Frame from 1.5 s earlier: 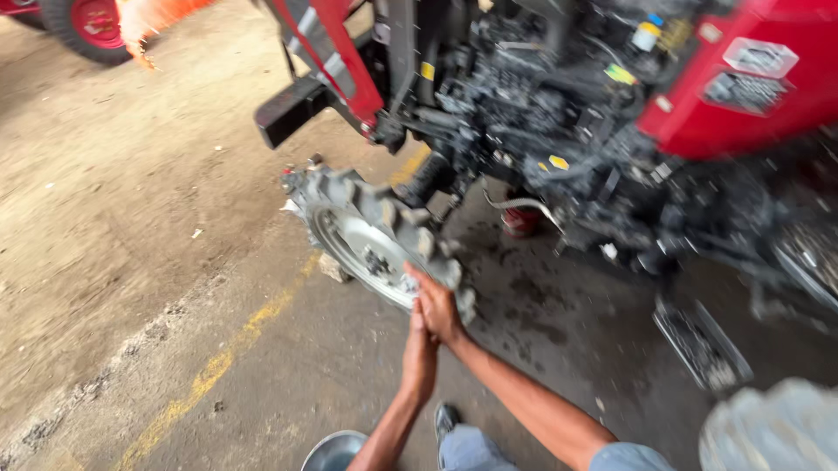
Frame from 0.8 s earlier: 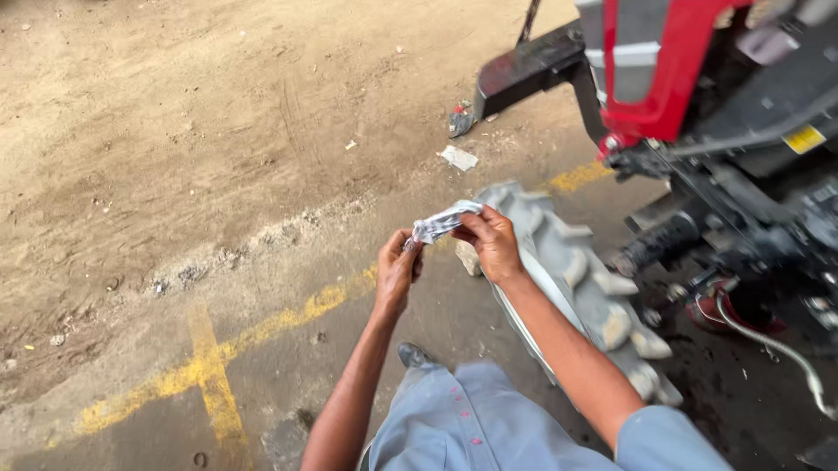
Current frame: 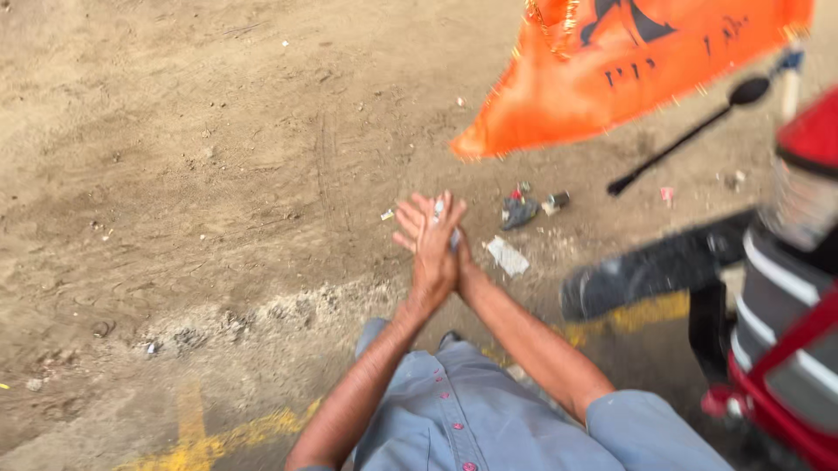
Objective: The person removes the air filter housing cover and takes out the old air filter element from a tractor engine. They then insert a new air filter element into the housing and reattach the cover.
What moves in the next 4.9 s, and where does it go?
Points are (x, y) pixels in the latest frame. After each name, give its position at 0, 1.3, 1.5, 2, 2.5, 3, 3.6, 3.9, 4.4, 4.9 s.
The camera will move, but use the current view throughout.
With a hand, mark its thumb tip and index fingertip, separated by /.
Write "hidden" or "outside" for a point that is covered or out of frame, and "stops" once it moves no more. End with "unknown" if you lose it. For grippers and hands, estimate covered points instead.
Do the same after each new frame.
small white-grey rag: (445, 222) (377, 82) (376, 144) (322, 281) (360, 312) (388, 348) (428, 401) outside outside outside
left hand: (455, 235)/(462, 210) (384, 89)/(392, 67) (381, 127)/(394, 104) (332, 262)/(349, 251) (360, 291)/(385, 302) (403, 306)/(437, 312) (450, 415)/(465, 448) outside outside outside
right hand: (443, 204)/(416, 200) (403, 70)/(393, 56) (418, 69)/(412, 54) (396, 175)/(407, 174) (359, 251)/(386, 234) (364, 305)/(383, 287) (391, 389)/(418, 404) outside outside outside

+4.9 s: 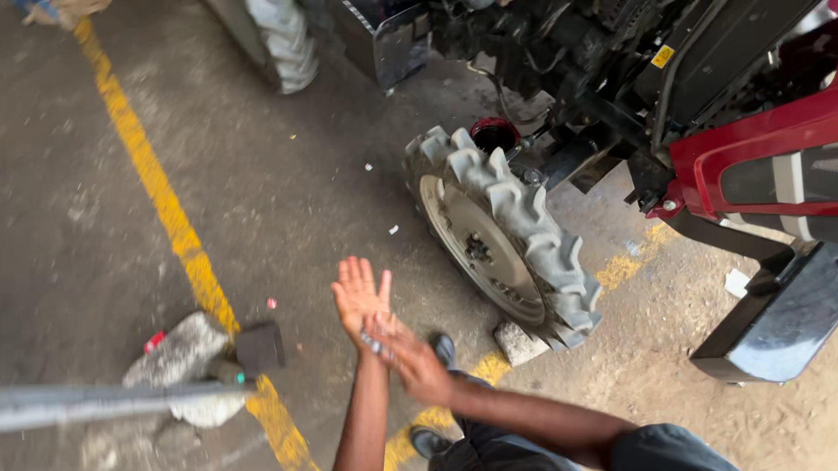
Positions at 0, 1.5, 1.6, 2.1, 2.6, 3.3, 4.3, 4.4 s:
small white-grey rag: (373, 344) (393, 50) (441, 52) (503, 47) (577, 41) (584, 71) (589, 77) (586, 47)
left hand: (335, 290)/(347, 259) (428, 68)/(444, 73) (442, 76)/(463, 75) (487, 5)/(522, 29) (538, 19)/(570, 44) (570, 41)/(579, 49) (564, 83)/(573, 80) (571, 46)/(580, 47)
right hand: (387, 348)/(374, 325) (400, 55)/(401, 31) (435, 46)/(443, 21) (491, 26)/outside (580, 52)/(594, 32) (624, 84)/(620, 83) (562, 87)/(555, 91) (610, 9)/(606, 4)

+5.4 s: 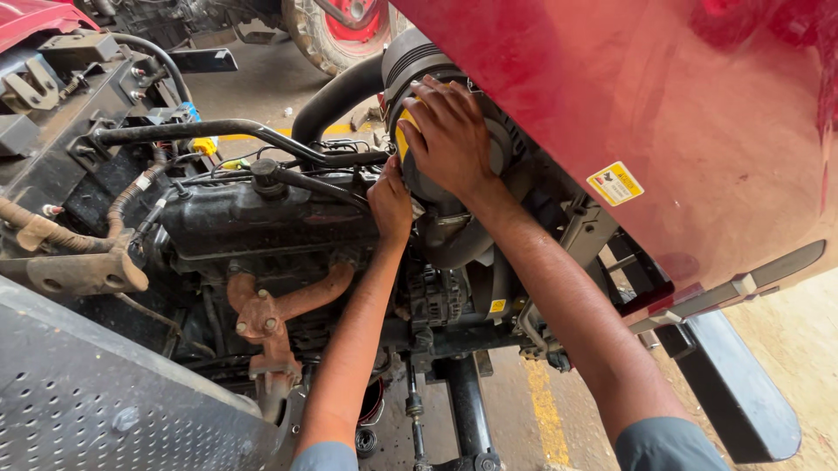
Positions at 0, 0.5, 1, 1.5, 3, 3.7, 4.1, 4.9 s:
small white-grey rag: (416, 209) (406, 202) hidden hidden hidden (490, 256) (491, 256) (438, 254)
left hand: (390, 160)/(398, 156) (359, 163)/(392, 165) (428, 103)/(431, 97) (456, 85)/(453, 83) (456, 102)/(448, 96) (452, 95)/(448, 83) (454, 95)/(449, 76) (460, 209)/(453, 201)
right hand: (402, 122)/(408, 99) (420, 115)/(420, 95) (516, 86)/(526, 72) (543, 91)/(550, 81) (488, 196)/(480, 192) (484, 181)/(477, 178) (491, 192)/(486, 189) (480, 162)/(529, 107)

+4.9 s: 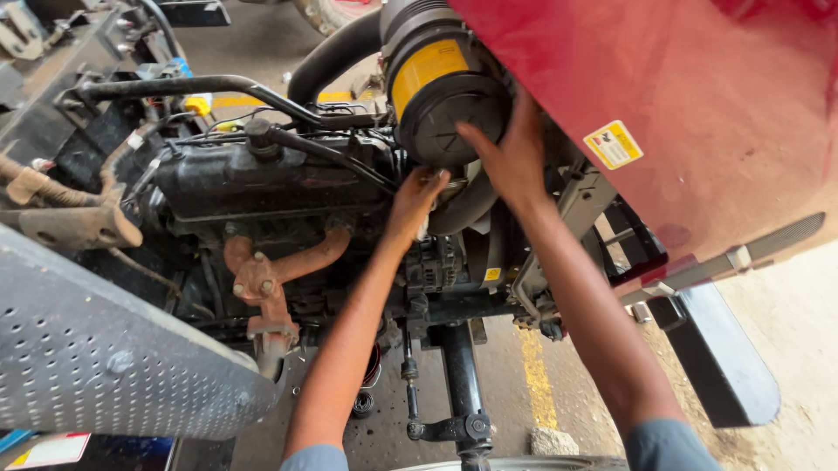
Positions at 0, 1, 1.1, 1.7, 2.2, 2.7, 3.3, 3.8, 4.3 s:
small white-grey rag: (423, 225) (426, 214) (425, 215) (421, 220) (419, 212) (416, 213) (419, 214) (399, 258) hidden
black air filter cover with yellow label: (448, 107) (448, 103) (450, 101) (450, 101) (454, 101) (456, 108) (449, 104) (451, 150) (456, 428)
left hand: (446, 179)/(440, 172) (446, 167)/(453, 162) (446, 166)/(454, 165) (453, 168)/(450, 170) (459, 169)/(457, 172) (462, 176)/(458, 164) (457, 174)/(453, 172) (441, 220)/(435, 204) (414, 394)/(407, 370)
right hand: (465, 130)/(517, 72) (476, 84)/(492, 62) (480, 83)/(493, 67) (498, 68)/(512, 62) (501, 69)/(519, 62) (523, 43)/(545, 31) (499, 53)/(512, 42) (517, 88)/(513, 83) (579, 352)/(542, 360)

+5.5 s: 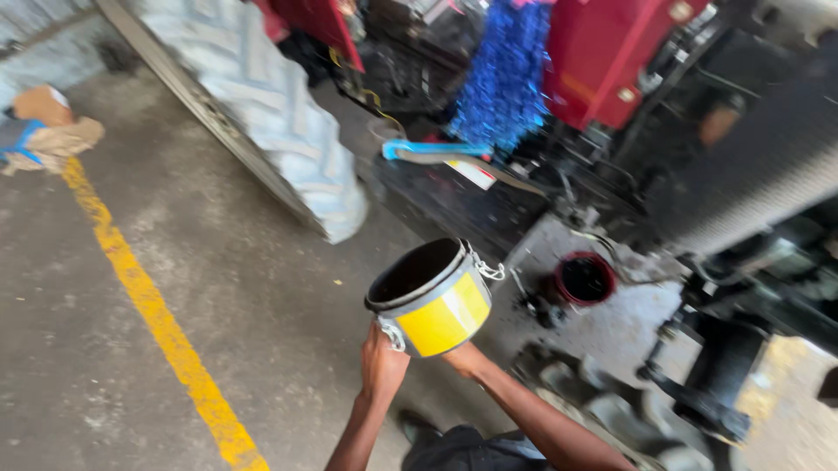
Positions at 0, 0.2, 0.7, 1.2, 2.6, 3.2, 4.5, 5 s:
small white-grey rag: hidden hidden (362, 189) hidden (363, 153) (379, 117) (786, 407) outside
black air filter cover with yellow label: (431, 298) (410, 248) (434, 0) (409, 35) (401, 9) (395, 15) hidden hidden
left hand: (414, 333)/(400, 314) (377, 296)/(361, 271) (366, 150)/(367, 143) (367, 122)/(372, 123) (363, 121)/(371, 121) (364, 104)/(374, 92) (790, 377)/(794, 391) outside
right hand: (426, 333)/(426, 307) (386, 300)/(388, 280) (430, 64)/(432, 67) (428, 48)/(442, 30) (423, 35)/(438, 25) (412, 46)/(415, 47) (787, 402)/outside outside

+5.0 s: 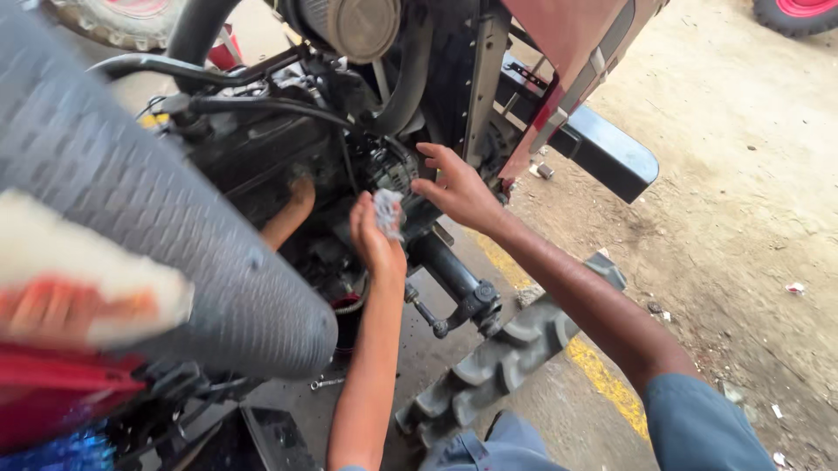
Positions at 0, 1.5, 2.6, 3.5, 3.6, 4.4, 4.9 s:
small white-grey rag: (389, 213) hidden (410, 211) (359, 62) (366, 91) outside outside
large mesh air filter element: (351, 21) outside (473, 134) (493, 97) (497, 96) (456, 266) outside
slim white inner filter element: hidden hidden outside outside (351, 6) (373, 385) outside
left hand: (365, 200)/(367, 190) outside/(348, 0) (392, 204)/(395, 187) outside/(346, 20) (333, 20)/(351, 34) outside/(373, 451) outside
right hand: (421, 187)/(426, 148) outside (469, 172)/(468, 130) (477, 167)/(498, 115) (477, 166)/(500, 111) (485, 310)/(486, 236) (367, 465)/(331, 380)

